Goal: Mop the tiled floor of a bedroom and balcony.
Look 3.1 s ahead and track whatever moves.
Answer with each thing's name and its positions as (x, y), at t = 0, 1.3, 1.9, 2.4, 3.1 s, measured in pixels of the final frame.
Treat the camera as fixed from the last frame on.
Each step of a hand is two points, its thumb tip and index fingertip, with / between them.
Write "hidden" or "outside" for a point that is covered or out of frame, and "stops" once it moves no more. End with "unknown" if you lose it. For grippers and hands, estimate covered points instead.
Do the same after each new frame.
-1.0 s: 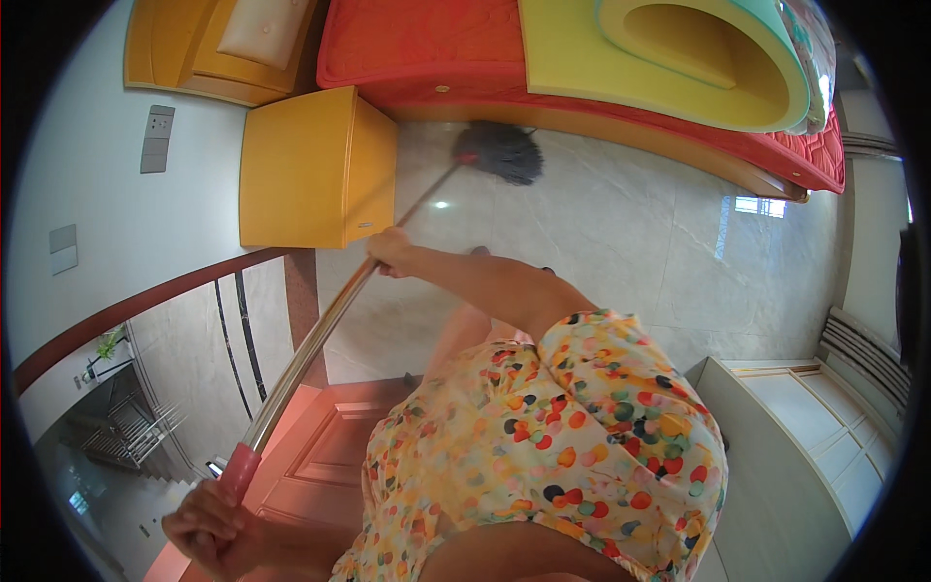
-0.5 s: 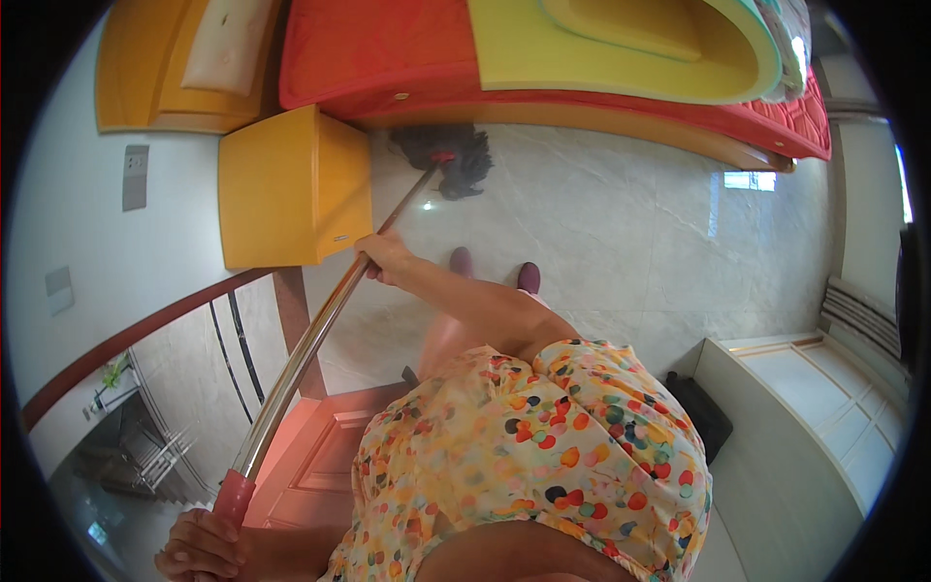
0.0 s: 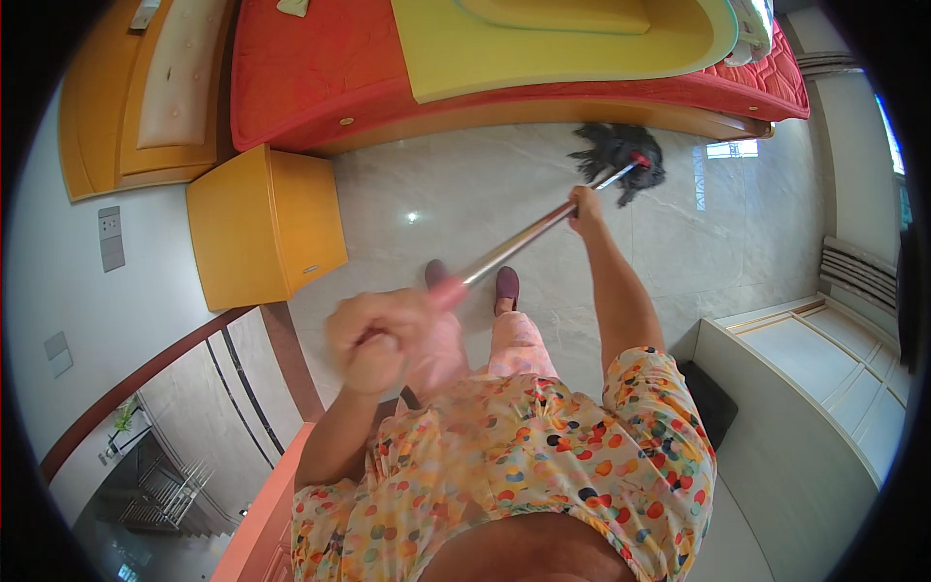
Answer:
grey string mop with metal handle: (553, 220) (271, 362) (306, 323) (307, 324) (314, 329)
left hand: (378, 346)/(389, 323) outside (182, 499)/(170, 489) (193, 498)/(181, 486) (181, 507)/(173, 492)
right hand: (557, 190)/(561, 194) (290, 351)/(292, 354) (361, 262)/(364, 265) (352, 260)/(356, 266) (342, 286)/(345, 296)

